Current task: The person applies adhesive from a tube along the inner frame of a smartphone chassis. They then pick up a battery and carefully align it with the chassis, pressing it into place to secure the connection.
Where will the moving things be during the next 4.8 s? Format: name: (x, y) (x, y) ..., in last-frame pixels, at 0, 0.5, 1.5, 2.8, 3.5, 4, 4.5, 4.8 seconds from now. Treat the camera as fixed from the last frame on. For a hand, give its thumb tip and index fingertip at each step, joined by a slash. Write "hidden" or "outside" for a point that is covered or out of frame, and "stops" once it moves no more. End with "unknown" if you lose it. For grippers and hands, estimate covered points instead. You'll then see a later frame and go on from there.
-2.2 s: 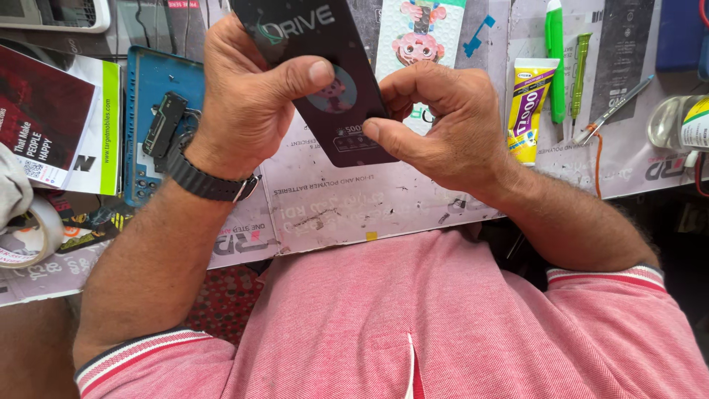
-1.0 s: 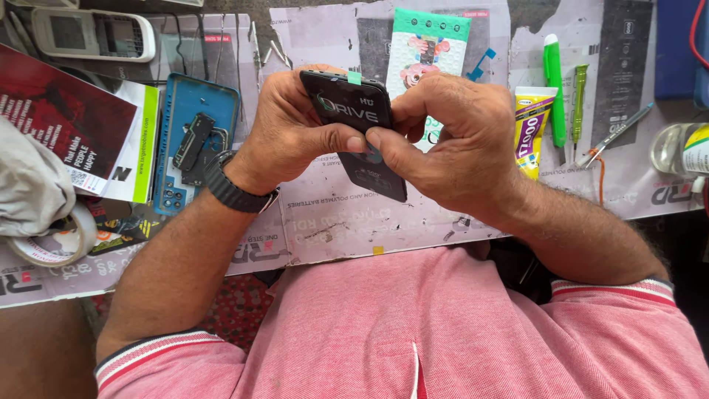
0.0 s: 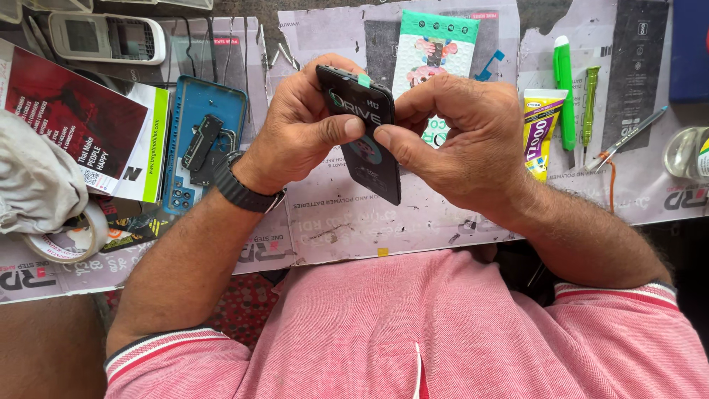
black smartphone chassis with screen: (363, 133) (365, 129) (370, 141) (361, 109) (379, 134) (374, 133) (386, 129) (384, 129)
left hand: (355, 125)/(359, 87) (359, 120)/(362, 93) (368, 118)/(366, 109) (318, 68)/(326, 70) (361, 136)/(357, 100) (362, 136)/(354, 122) (362, 129)/(357, 116) (360, 128)/(355, 116)
right hand: (384, 129)/(398, 118) (387, 122)/(406, 117) (400, 119)/(415, 105) (392, 137)/(400, 129) (406, 150)/(408, 142) (386, 151)/(398, 131) (404, 147)/(418, 131) (402, 142)/(412, 128)

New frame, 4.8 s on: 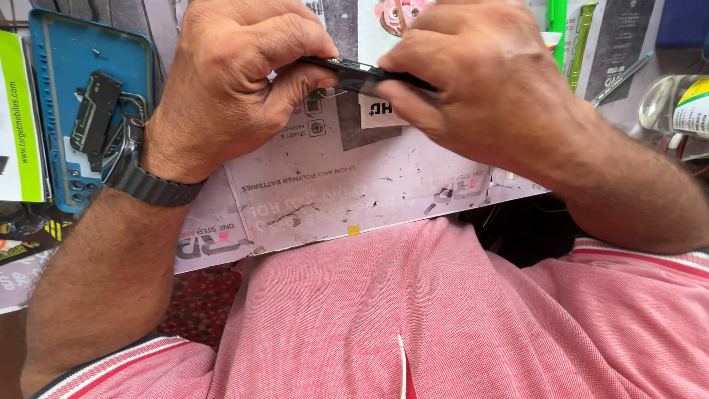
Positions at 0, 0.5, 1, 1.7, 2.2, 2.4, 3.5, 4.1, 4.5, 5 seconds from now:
black smartphone chassis with screen: (363, 76) (376, 86) (397, 40) (398, 50) (378, 52) (372, 50) (358, 60) (355, 56) (356, 53) (369, 51)
small green circuit board: (315, 95) (314, 100) (322, 64) hidden hidden hidden (331, 106) (336, 106) (342, 116) (285, 131)
left hand: (331, 76)/(323, 60) (326, 82)/(319, 65) (317, 87)/outside (310, 76)/(332, 56) (312, 77)/(329, 58) (309, 71)/(326, 50) (294, 81)/(303, 57) (303, 81)/(309, 56) (328, 91)/(305, 25) (227, 37)/(255, 48)
right hand: (387, 93)/(400, 74) (418, 106)/(426, 79) (472, 42)/(463, 37) (451, 39)/(430, 53) (432, 55)/(434, 47) (426, 103)/(428, 58) (439, 85)/(444, 75) (420, 95)/(417, 65) (417, 68)/(415, 59) (435, 55)/(415, 33)

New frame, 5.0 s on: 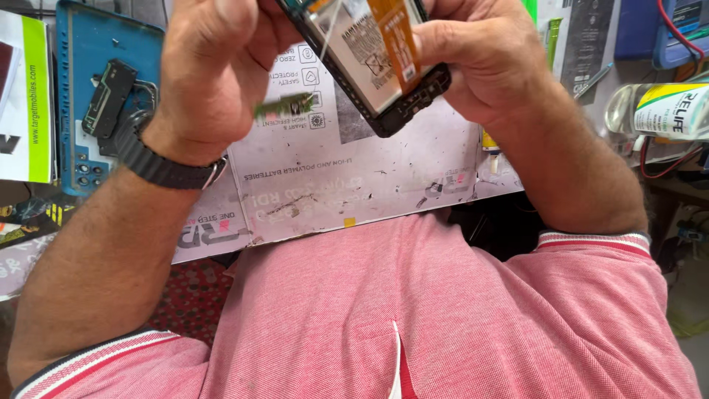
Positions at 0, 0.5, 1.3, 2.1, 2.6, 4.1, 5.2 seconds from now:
black smartphone chassis with screen: (357, 39) (331, 44) outside (296, 22) (277, 0) (289, 13) (285, 0)
small green circuit board: (285, 107) (285, 94) (319, 77) (300, 92) (315, 90) (420, 5) (380, 31)
left hand: (240, 21)/(260, 37) (315, 41)/(306, 15) (299, 3)/outside (278, 14)/(283, 11) (299, 21)/(296, 12) (303, 34)/(303, 9) (300, 23)/(298, 5)
right hand: (411, 41)/(394, 26) (364, 43)/(358, 30) (368, 36)/outside (355, 56)/(347, 19) (332, 88)/(323, 86) outside/(439, 7) (397, 23)/(406, 37)

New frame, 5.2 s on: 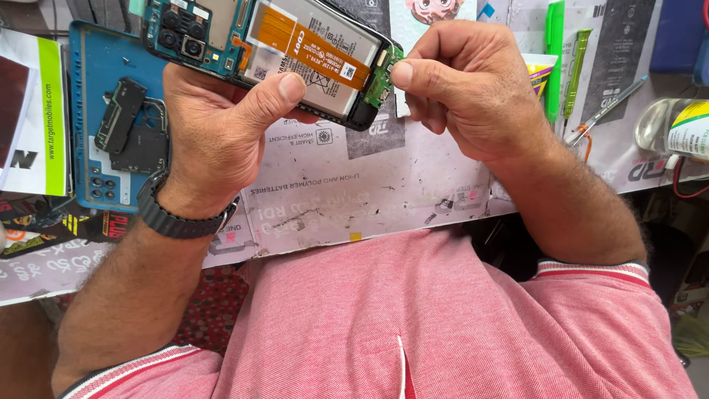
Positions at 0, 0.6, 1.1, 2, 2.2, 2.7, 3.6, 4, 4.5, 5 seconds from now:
black smartphone chassis with screen: (277, 53) (276, 64) (274, 69) (380, 147) (365, 174) (356, 141) (351, 149) stops
small green circuit board: (383, 75) (382, 86) (390, 81) (428, 78) (386, 109) (372, 75) (370, 100) stops
left hand: (294, 79)/(292, 55) (290, 88)/(286, 59) (290, 93)/(286, 53) (328, 193)/(307, 132) (358, 160)/(364, 124) (344, 129)/(354, 106) (329, 89)/(341, 87) (331, 101)/(344, 88) (332, 97)/(343, 90) (336, 100)/(342, 94)
right hand: (402, 69)/(411, 81) (398, 77)/(415, 95) (388, 93)/(380, 56) (441, 105)/(411, 77) (404, 131)/(385, 120) (416, 118)/(380, 80) (400, 128)/(373, 90) (391, 117)/(376, 85) (388, 110)/(379, 88) (386, 110)/(380, 90)

